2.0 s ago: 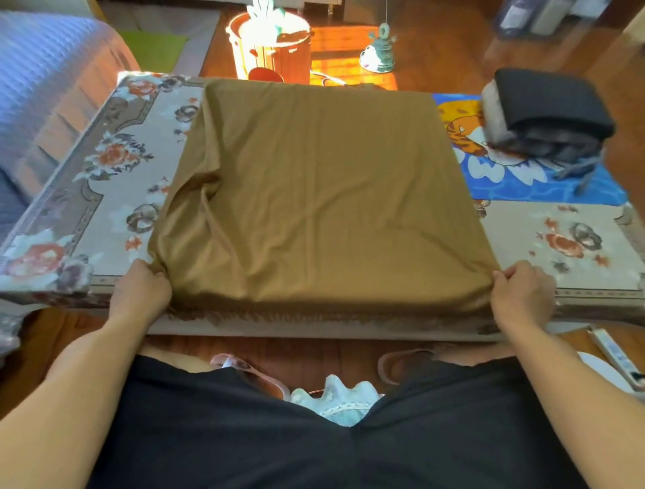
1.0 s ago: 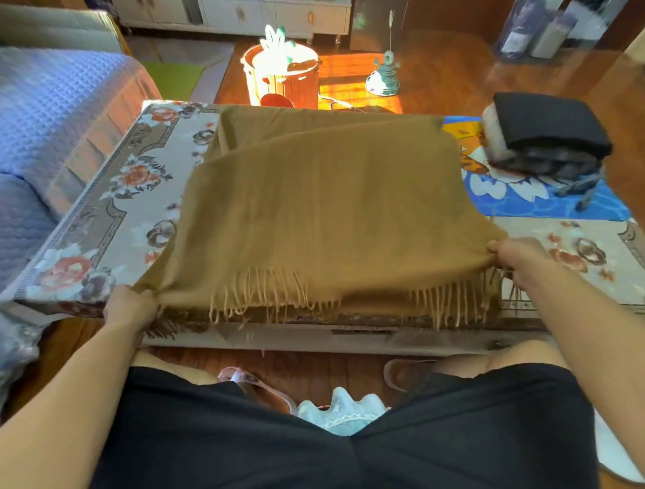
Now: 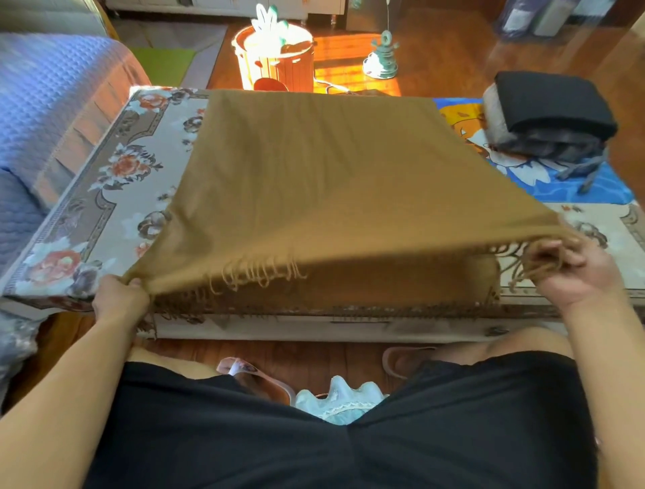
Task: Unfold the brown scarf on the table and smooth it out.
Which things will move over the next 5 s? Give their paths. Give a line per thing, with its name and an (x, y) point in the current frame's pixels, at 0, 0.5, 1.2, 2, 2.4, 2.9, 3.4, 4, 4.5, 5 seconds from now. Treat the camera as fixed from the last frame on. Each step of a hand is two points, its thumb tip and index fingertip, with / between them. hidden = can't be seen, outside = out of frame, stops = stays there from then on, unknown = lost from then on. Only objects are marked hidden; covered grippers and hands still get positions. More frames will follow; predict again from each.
brown fringed scarf: (328, 181) (323, 190) stops
left hand: (137, 283)/(126, 288) (143, 281)/(133, 287) (131, 277)/(124, 280) (139, 282)/(133, 285) (154, 278)/(140, 285) (163, 278)/(148, 295) (158, 272)/(148, 283) (160, 280)/(153, 290) (156, 287)/(151, 289) (156, 289)/(149, 291)
right hand: (557, 214)/(557, 219) (460, 259)/(446, 265) (464, 272)/(456, 273) (458, 306)/(454, 305) (470, 278)/(506, 276) (460, 265)/(500, 272) (481, 267)/(506, 259) (507, 280)/(511, 288) (507, 279)/(514, 278) (509, 286)/(522, 291)

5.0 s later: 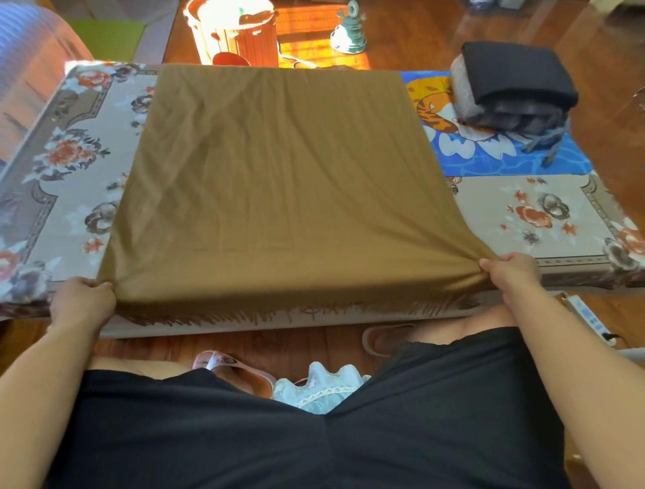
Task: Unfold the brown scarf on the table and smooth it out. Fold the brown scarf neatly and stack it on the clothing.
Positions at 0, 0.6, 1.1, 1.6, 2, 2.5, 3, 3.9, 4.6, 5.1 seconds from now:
brown fringed scarf: (287, 176) (289, 170) (288, 164) (304, 174) (303, 167) (300, 168) (294, 166) (289, 147) (286, 135) (283, 130)
left hand: (111, 287)/(104, 290) (174, 257)/(162, 232) (231, 212)/(219, 208) (265, 191)/(256, 173) (263, 172)/(262, 153) (167, 142)/(130, 144) (154, 139)/(160, 149) (256, 133)/(253, 115) (182, 70)/(177, 83) (154, 67)/(140, 65)
right hand: (479, 260)/(491, 264) (272, 244)/(269, 217) (303, 174)/(310, 157) (404, 119)/(418, 110) (277, 151)/(280, 137) (279, 150)/(280, 137) (281, 153)/(282, 137) (262, 112)/(267, 98) (265, 113)/(272, 104) (268, 117)/(275, 108)

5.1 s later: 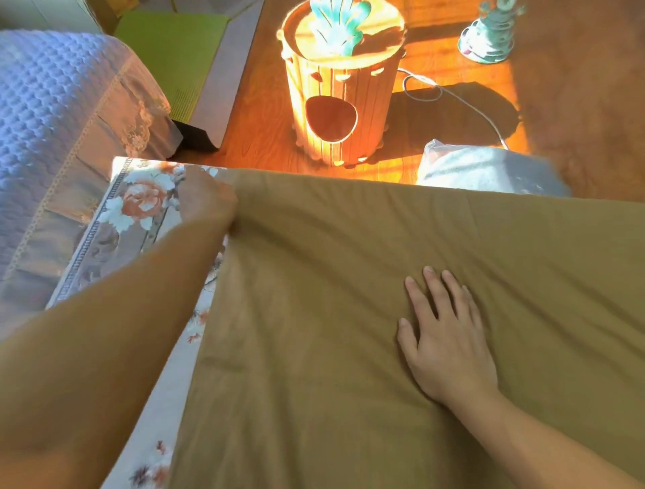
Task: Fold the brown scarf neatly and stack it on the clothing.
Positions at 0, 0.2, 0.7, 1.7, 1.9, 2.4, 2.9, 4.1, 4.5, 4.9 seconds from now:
brown fringed scarf: (433, 353) (443, 361) (435, 352) (446, 357) (446, 363) (462, 420) (473, 431) (457, 362) (442, 330) (443, 327)
left hand: (226, 188)/(207, 180) (350, 277)/(330, 238) (361, 284)/(344, 246) (360, 284)/(343, 248) (363, 284)/(343, 248) outside/(390, 451) outside/(349, 474) (371, 224)/(359, 193) (423, 245)/(410, 211) (421, 246)/(407, 212)
right hand: (406, 320)/(415, 283) (407, 319)/(416, 282) (615, 212)/(630, 196) (631, 221)/outside (583, 323)/(576, 282) outside/(553, 464) outside/(574, 465) (624, 245)/(632, 216) (621, 183)/(632, 196) (606, 204)/(614, 208)

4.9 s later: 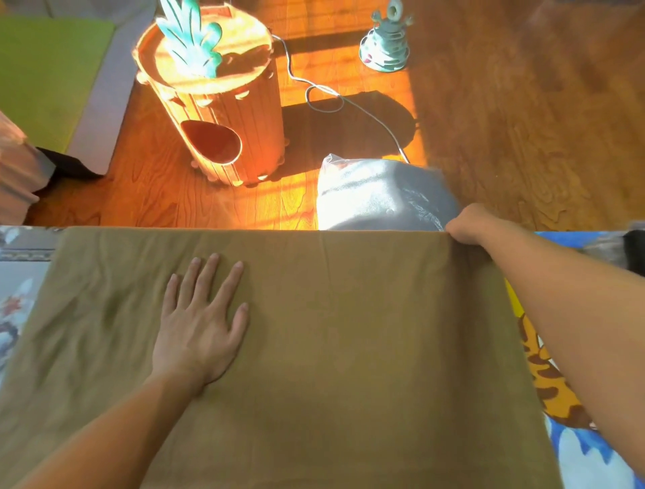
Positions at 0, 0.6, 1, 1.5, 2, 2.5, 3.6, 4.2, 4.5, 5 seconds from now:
brown fringed scarf: (282, 378) (275, 465) (277, 473) outside outside outside outside outside outside (283, 439)
left hand: (241, 302)/(233, 263) (171, 344)/(172, 329) (210, 376)/(257, 327) (241, 303)/(262, 268) (330, 370)/(356, 334) (153, 300)/(158, 285) outside (85, 427)/(102, 367) (76, 407)/(76, 391) (128, 334)/(105, 282)
right hand: (445, 228)/(458, 228) (538, 420)/(515, 431) (367, 474)/(366, 410) (558, 451)/(522, 424) outside/(545, 464) outside outside (432, 408)/(425, 361) (440, 412)/(455, 411) (428, 325)/(431, 275)

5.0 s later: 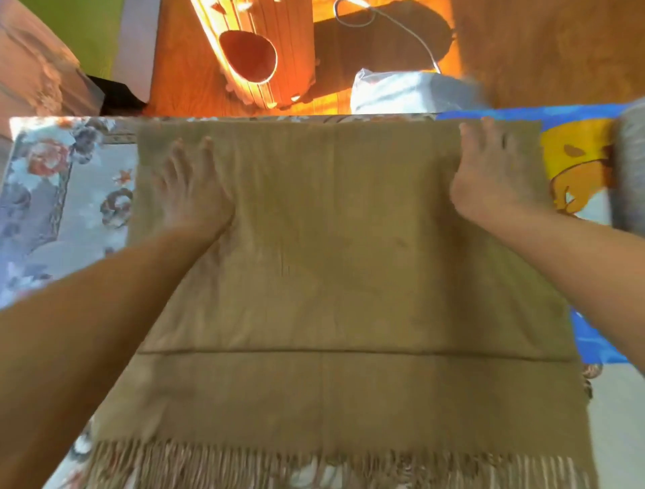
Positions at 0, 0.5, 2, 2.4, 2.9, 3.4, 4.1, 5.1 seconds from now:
brown fringed scarf: (341, 282) (339, 272) (341, 326) (349, 304) (339, 292) (336, 305) (335, 293) (321, 297)
left hand: (225, 183)/(204, 141) (178, 374)/(185, 367) (52, 314)/(80, 293) outside (97, 385)/(111, 360) (63, 433)/(75, 407) (108, 458)/(87, 435) (371, 418)/(366, 367)
right hand: (468, 173)/(473, 129) (508, 368)/(502, 370) outside/(642, 326) outside (586, 408)/(568, 378) (617, 458)/(593, 423) (551, 456)/(559, 437) (518, 370)/(549, 337)

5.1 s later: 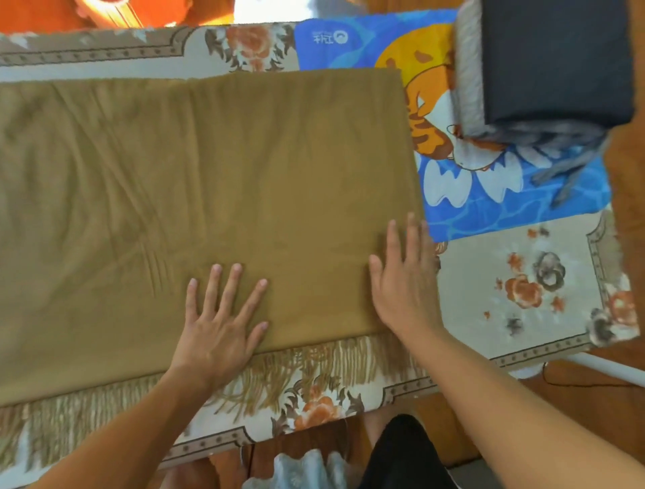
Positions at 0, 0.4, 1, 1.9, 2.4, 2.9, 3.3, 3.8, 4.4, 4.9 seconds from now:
brown fringed scarf: (207, 227) (212, 221) (220, 226) (214, 213) (220, 218) (226, 222) (232, 228) (171, 240) (233, 248) (243, 234)
left hand: (262, 322)/(256, 281) (259, 319)/(254, 285) (258, 202)/(246, 172) (147, 89)/(122, 55) (17, 105)/outside outside outside (33, 133)/outside (65, 141)/(34, 99) (114, 121)/(73, 67)
right hand: (378, 254)/(400, 223) (387, 171)/(409, 149) (301, 88)/(319, 54) (304, 92)/(320, 66) (187, 138)/(194, 102) (219, 114)/(221, 71) (233, 122)/(248, 73) (309, 247)/(327, 237) (266, 91)/(293, 93) (296, 94)/(326, 56)

